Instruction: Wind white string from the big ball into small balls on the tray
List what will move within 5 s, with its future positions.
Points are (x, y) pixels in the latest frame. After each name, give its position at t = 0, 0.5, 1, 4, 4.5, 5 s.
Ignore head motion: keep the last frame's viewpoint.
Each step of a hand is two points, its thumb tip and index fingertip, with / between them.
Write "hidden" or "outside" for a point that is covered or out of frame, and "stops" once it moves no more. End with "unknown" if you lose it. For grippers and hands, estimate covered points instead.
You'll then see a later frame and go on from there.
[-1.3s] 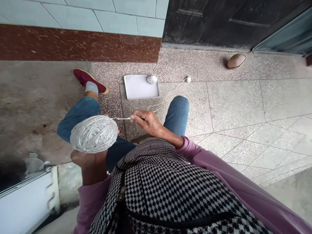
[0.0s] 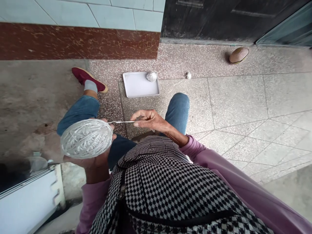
large ball of white string: (87, 138) (94, 134) (95, 129) hidden hidden hidden
left hand: (51, 154)/(81, 121) (52, 156)/(89, 118) (60, 142)/(90, 115) unknown
right hand: (124, 122)/(132, 123) (128, 118)/(132, 120) (116, 125)/(111, 118) (166, 92)/(170, 96) (159, 88)/(166, 92) (146, 112)/(152, 113)

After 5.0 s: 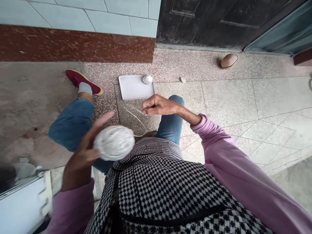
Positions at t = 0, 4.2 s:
right hand: (141, 114)/(148, 115) (117, 135)/(115, 134)

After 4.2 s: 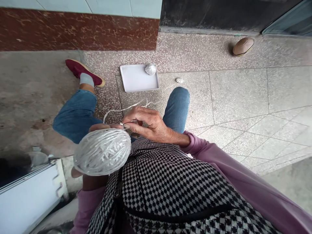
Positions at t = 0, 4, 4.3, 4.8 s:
large ball of white string: hidden (82, 125) (108, 118) (128, 130)
right hand: (120, 129)/(117, 128) (182, 78)/(182, 82) (171, 82)/(165, 75) (118, 122)/(112, 118)

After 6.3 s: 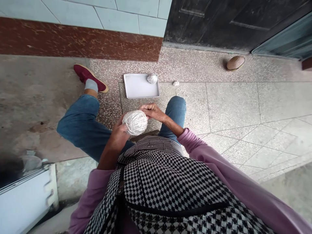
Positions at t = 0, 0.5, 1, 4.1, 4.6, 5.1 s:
large ball of white string: (135, 123) (124, 115) (142, 127) hidden hidden hidden
left hand: (131, 123)/(133, 116) (128, 118)/(115, 110) (141, 132)/(139, 117) unknown
right hand: (131, 109)/(139, 115) (134, 130)/(142, 133) (136, 112)/(145, 113) (157, 105)/(160, 109) (161, 102)/(165, 106) (211, 69)/(213, 75)

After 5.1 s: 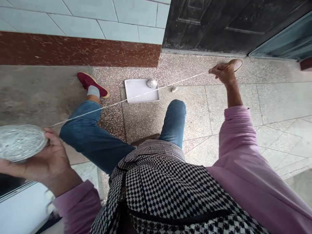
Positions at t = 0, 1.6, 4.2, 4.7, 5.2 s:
right hand: (209, 72)/(211, 78) (130, 147)/(138, 150) (178, 87)/(183, 89) unknown

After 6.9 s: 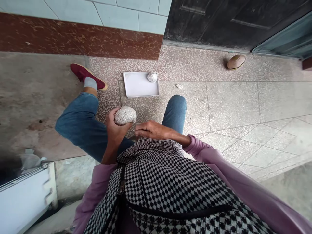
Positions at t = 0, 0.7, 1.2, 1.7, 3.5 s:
right hand: (130, 135)/(141, 136) (128, 116)/(139, 120) (134, 129)/(142, 131) (127, 112)/(140, 115) (166, 84)/(170, 88)

